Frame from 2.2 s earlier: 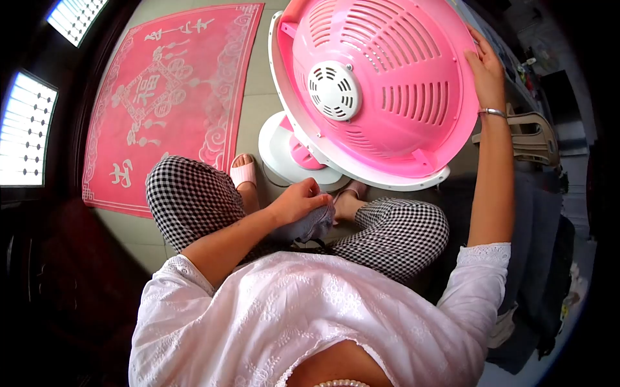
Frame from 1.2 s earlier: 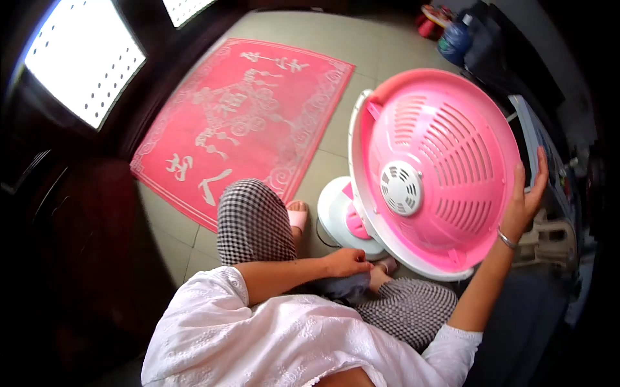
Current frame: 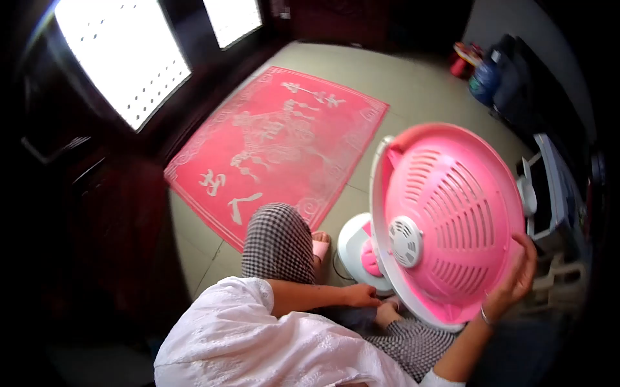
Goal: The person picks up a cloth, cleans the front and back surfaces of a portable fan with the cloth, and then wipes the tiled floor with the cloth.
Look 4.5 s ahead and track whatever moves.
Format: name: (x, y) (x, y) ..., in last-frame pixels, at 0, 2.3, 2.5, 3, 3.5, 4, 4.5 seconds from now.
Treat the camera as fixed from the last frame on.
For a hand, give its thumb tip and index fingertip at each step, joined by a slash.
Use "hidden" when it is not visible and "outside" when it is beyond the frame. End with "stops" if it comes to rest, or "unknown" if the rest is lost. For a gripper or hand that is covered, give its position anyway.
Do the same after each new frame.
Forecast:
pink and white portable fan: (444, 224) hidden (465, 380) outside outside outside outside
blue-grey cloth: (349, 315) hidden (331, 323) (332, 322) (333, 323) (333, 322) (356, 266)
black power cord: (335, 265) (335, 265) (335, 265) (335, 265) (335, 265) (335, 265) (415, 329)

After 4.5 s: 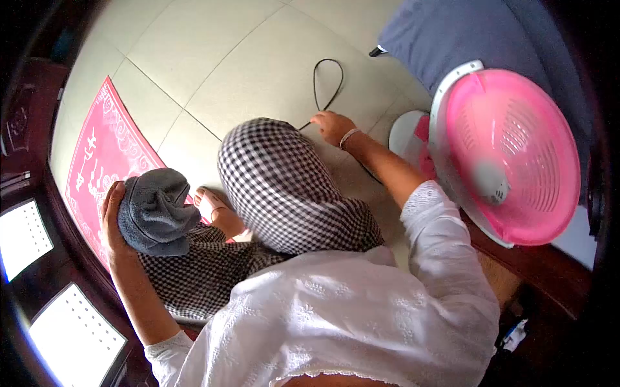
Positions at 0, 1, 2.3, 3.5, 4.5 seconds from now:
blue-grey cloth: (157, 211) (147, 185) (153, 182) (191, 186) (232, 113)
black power cord: (319, 109) (279, 75) (496, 134) (403, 155) hidden
left hand: (121, 185)/(133, 180) (98, 166)/(112, 158) (111, 149)/(128, 146) (133, 207)/(135, 195) (201, 210)/(184, 206)
right hand: (319, 125)/(315, 120) (282, 82)/(286, 81) (583, 202)/(579, 209) (194, 174)/(176, 156) (249, 127)/(230, 122)

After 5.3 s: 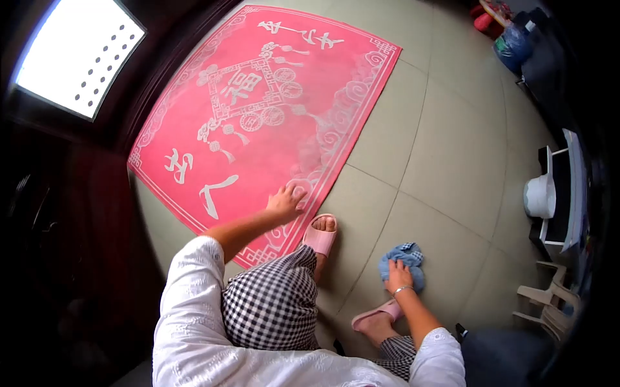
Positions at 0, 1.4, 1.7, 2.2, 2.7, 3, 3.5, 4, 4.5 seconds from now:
blue-grey cloth: (402, 265) (405, 221) (425, 190) (358, 211) (380, 197) (383, 185) (421, 154) (386, 230) (459, 176)
small beige stool: (308, 319) (308, 319) (308, 319) (308, 319) (308, 319) (308, 319) (308, 319) (308, 310) (322, 307)
left hand: (302, 214)/(306, 194) (331, 223)/(329, 216) (321, 215)/(321, 211) (295, 233)/(296, 233) (282, 244)/(283, 246) (281, 251)/(280, 254) (331, 219)/(328, 222) (316, 216)/(308, 217) (341, 304)/(334, 309)
right hand: (388, 282)/(391, 264) (397, 237)/(390, 216) (420, 191)/(429, 172) (375, 232)/(364, 225) (380, 188)/(379, 170) (360, 217)/(367, 185) (423, 161)/(416, 145) (391, 243)/(380, 245) (463, 188)/(460, 172)

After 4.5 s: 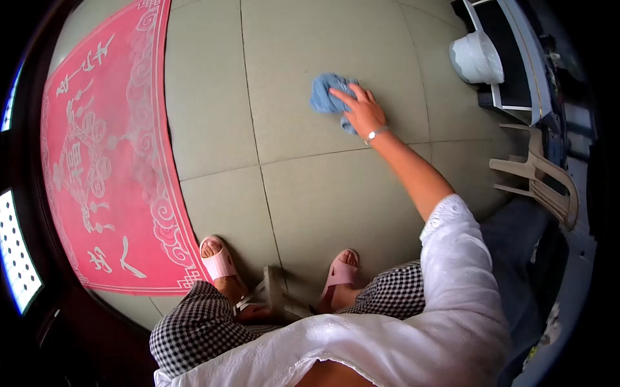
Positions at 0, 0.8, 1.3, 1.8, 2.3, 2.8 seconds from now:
blue-grey cloth: (334, 98) (381, 232) (415, 222) (418, 222) (414, 196) (284, 134)
left hand: (273, 307)/(273, 307) (228, 279)/(232, 275) (214, 278)/(217, 271) (212, 271)/(214, 264) (185, 230)/(186, 225) (234, 197)/(237, 194)
right hand: (349, 111)/(332, 93) (385, 257)/(389, 233) (411, 246)/(426, 225) (416, 242)/(431, 223) (431, 211)/(420, 191) (298, 156)/(277, 138)

